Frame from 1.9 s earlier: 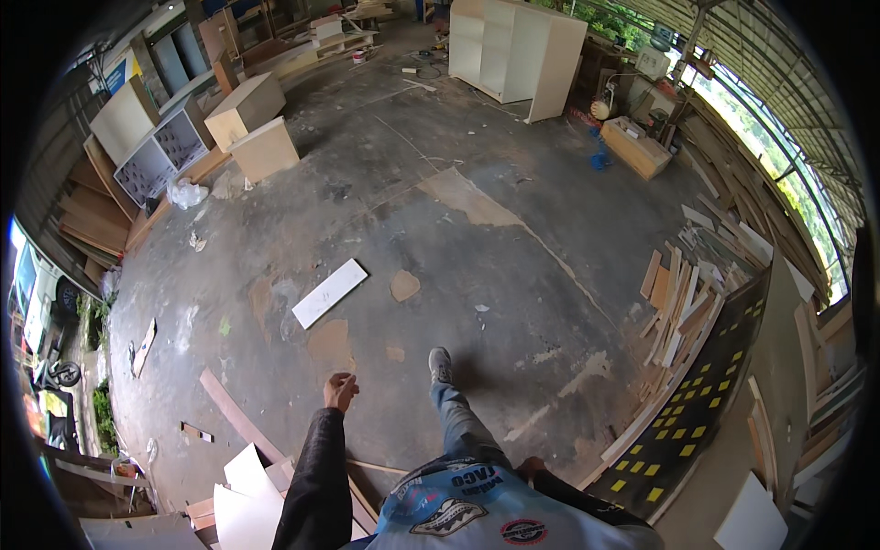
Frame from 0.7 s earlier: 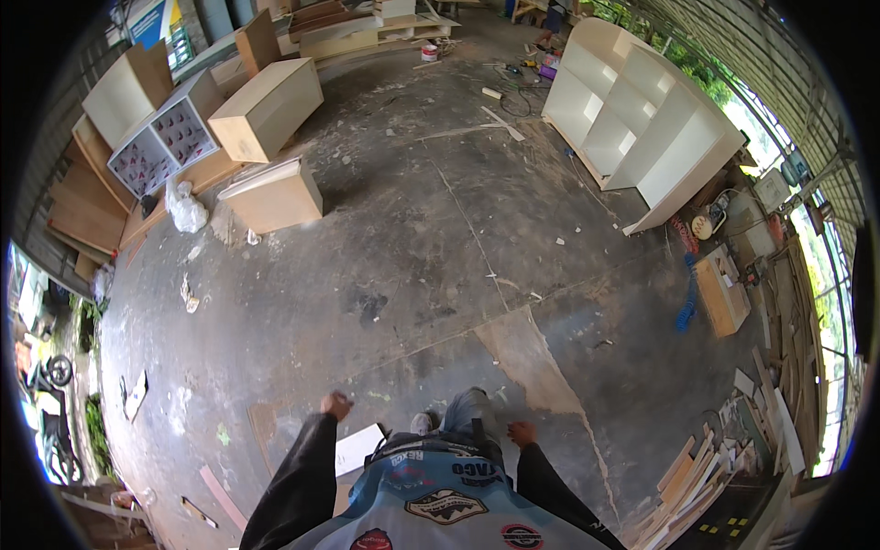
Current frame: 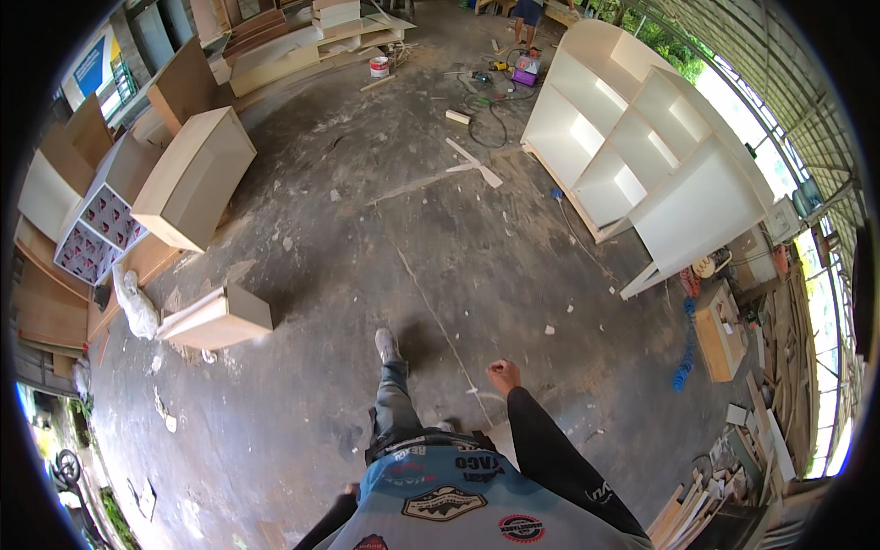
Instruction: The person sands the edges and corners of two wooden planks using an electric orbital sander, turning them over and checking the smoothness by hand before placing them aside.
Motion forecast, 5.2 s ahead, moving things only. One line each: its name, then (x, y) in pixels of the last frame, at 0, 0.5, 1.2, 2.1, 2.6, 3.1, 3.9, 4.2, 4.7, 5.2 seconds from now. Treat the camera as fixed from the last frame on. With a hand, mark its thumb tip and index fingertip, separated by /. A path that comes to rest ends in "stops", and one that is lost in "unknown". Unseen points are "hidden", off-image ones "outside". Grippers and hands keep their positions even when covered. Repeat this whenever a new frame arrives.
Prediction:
red and black corded disc sander: hidden hidden (529, 50) (529, 50) (529, 50) (529, 50) (530, 53) (526, 46) outside outside
left hand: (368, 470)/(366, 475) (319, 277)/(319, 284) (350, 188)/(349, 193) (405, 48)/(405, 51) (454, 45)/(452, 49) (504, 55)/(502, 54) (521, 57)/(520, 58) (513, 47)/(519, 52) outside/(510, 2) outside/(509, 3)
right hand: (485, 370)/(489, 370) (461, 299)/(463, 304) (470, 163)/(472, 167) (445, 112)/(446, 120) (494, 66)/(493, 68) (433, 87)/(430, 88) (432, 51)/(428, 53) (428, 57)/(424, 58) (469, 26)/(477, 33) (413, 77)/(410, 78)

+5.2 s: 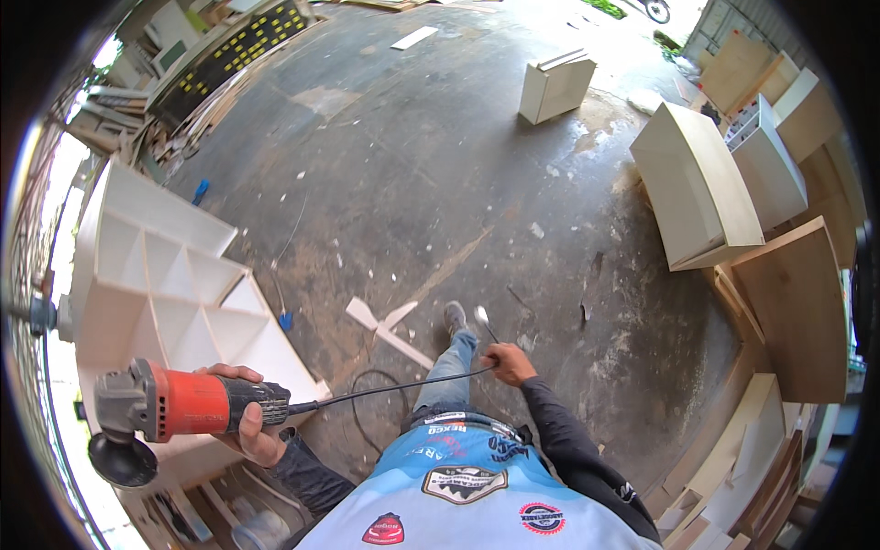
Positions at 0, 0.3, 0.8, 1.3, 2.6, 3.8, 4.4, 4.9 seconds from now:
red and black corded disc sander: (193, 403) (221, 172) (324, 33) (328, 13) outside outside outside outside
left hand: (251, 407)/(201, 364) (271, 189)/(241, 175) (346, 48)/(329, 53) (345, 24)/(339, 30) outside outside outside outside
right hand: (484, 362)/(489, 361) (552, 303)/(557, 308) (536, 177)/(544, 188) (475, 68)/(477, 75) outside outside outside outside

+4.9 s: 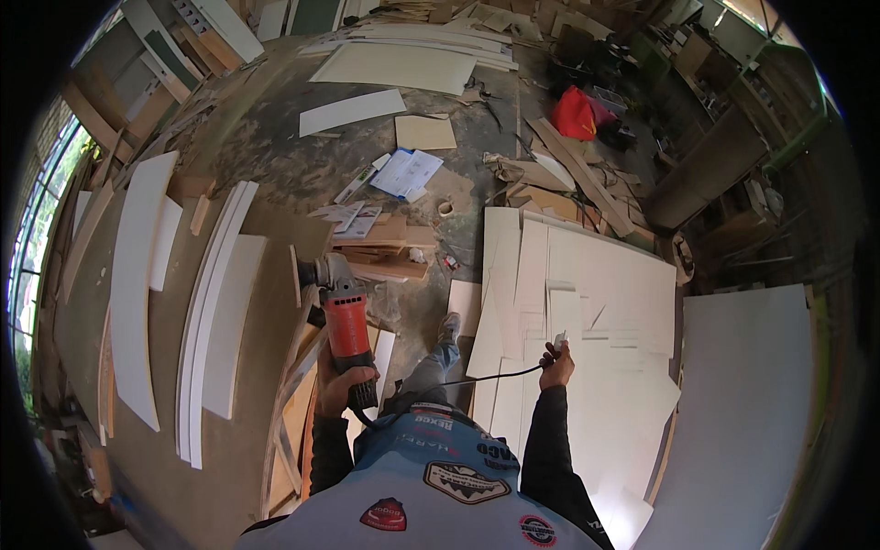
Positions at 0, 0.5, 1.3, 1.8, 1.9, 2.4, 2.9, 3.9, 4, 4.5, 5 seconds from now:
red and black corded disc sander: (346, 327) (373, 156) (335, 103) (255, 97) (244, 93) (189, 105) (148, 142) (107, 184) stops
left hand: (365, 370)/(358, 336) (397, 175)/(383, 166) (362, 100)/(343, 107) (274, 88)/(263, 98) (263, 84)/(251, 95) (206, 95)/(197, 107) (160, 128)/(150, 146) (113, 171)/(111, 183) stops
right hand: (568, 341)/(556, 341) (592, 215)/(582, 217) (439, 64)/(436, 70) (319, 65)/(318, 70) (309, 67)/(308, 70) (246, 78)/(245, 82) (171, 124)/(172, 127) (133, 211)/(136, 212) (134, 213)/(137, 213) (130, 220)/(130, 220) (129, 220)/(129, 220)

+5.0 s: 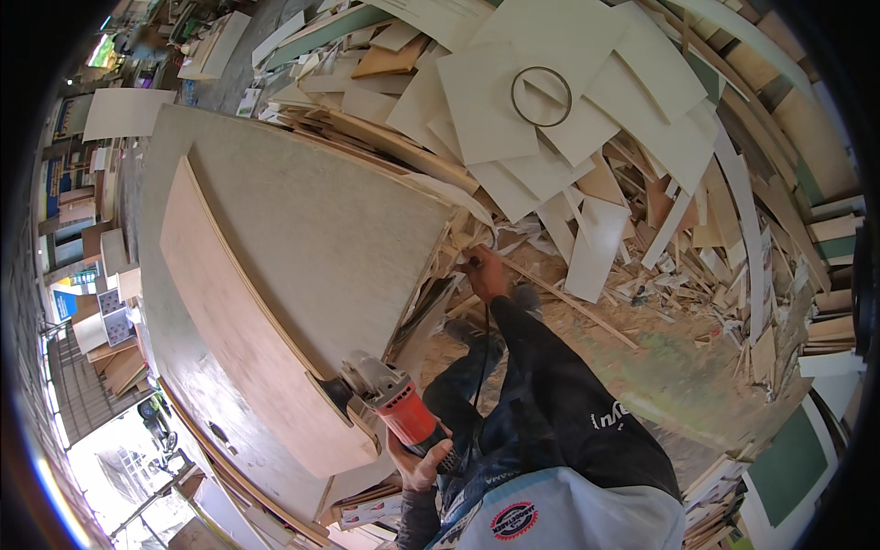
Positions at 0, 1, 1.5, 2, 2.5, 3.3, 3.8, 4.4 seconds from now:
red and black corded disc sander: (407, 415) (415, 423) (411, 410) (439, 356) (538, 345) (512, 436) (485, 443) (463, 436)
light plywood plank with a rounded corner: (252, 326) (252, 326) (252, 326) (252, 326) (254, 344) (270, 346) (271, 359) (271, 359)
left hand: (449, 443)/(419, 411) (456, 447)/(426, 418) (454, 448)/(415, 407) (484, 409)/(435, 363) (388, 429)/(349, 402) (429, 368)/(418, 342) (444, 485)/(454, 466) (414, 470)/(419, 456)
right hand: (458, 269)/(465, 256) (517, 259)/(516, 254) (431, 285)/(447, 277) (459, 356)/(420, 345) (532, 363)/(520, 321) (520, 437)/(505, 424) (498, 431)/(494, 417) (465, 424)/(479, 409)

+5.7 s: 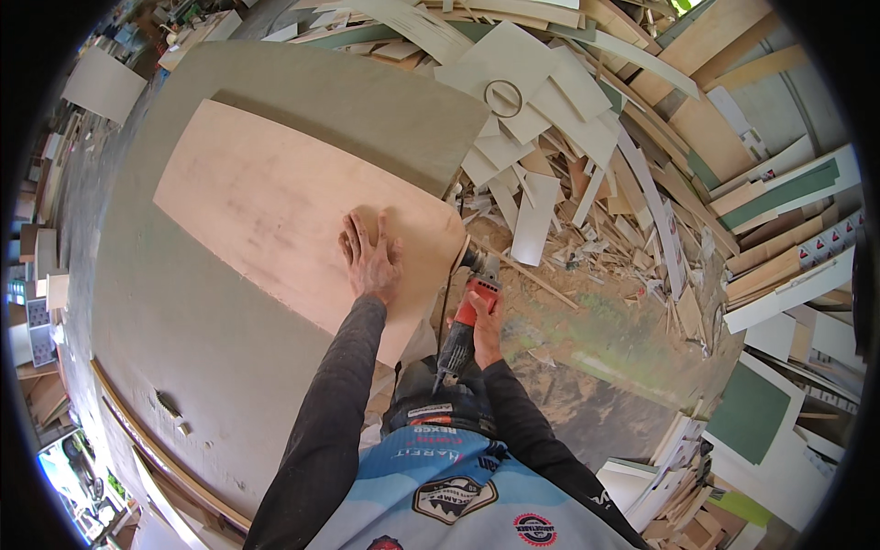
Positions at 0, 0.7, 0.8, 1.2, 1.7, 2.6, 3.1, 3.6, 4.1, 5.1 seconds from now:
red and black corded disc sander: (474, 305) (482, 302) (484, 301) (488, 298) (491, 294) (494, 284) (496, 280) (498, 270) (500, 263) (504, 278)
right hand: (474, 294)/(483, 287) (481, 290)/(487, 282) (483, 288)/(488, 281) (484, 286)/(489, 279) (485, 283)/(491, 274) (486, 279)/(492, 262) (489, 274)/(493, 256) (491, 266)/(494, 247) (493, 258)/(494, 237) (499, 273)/(502, 258)

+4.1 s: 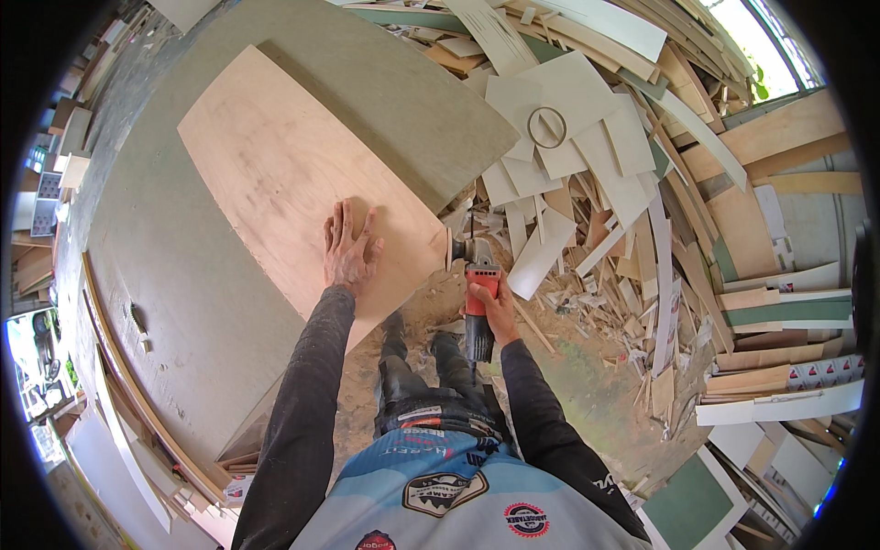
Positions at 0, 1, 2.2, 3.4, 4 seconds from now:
red and black corded disc sander: (481, 293) (480, 308) (457, 319) (471, 310) (474, 306)
right hand: (475, 286)/(485, 264) (476, 302)/(485, 288) (453, 310)/(468, 294) (465, 305)/(478, 279) (469, 302)/(476, 275)

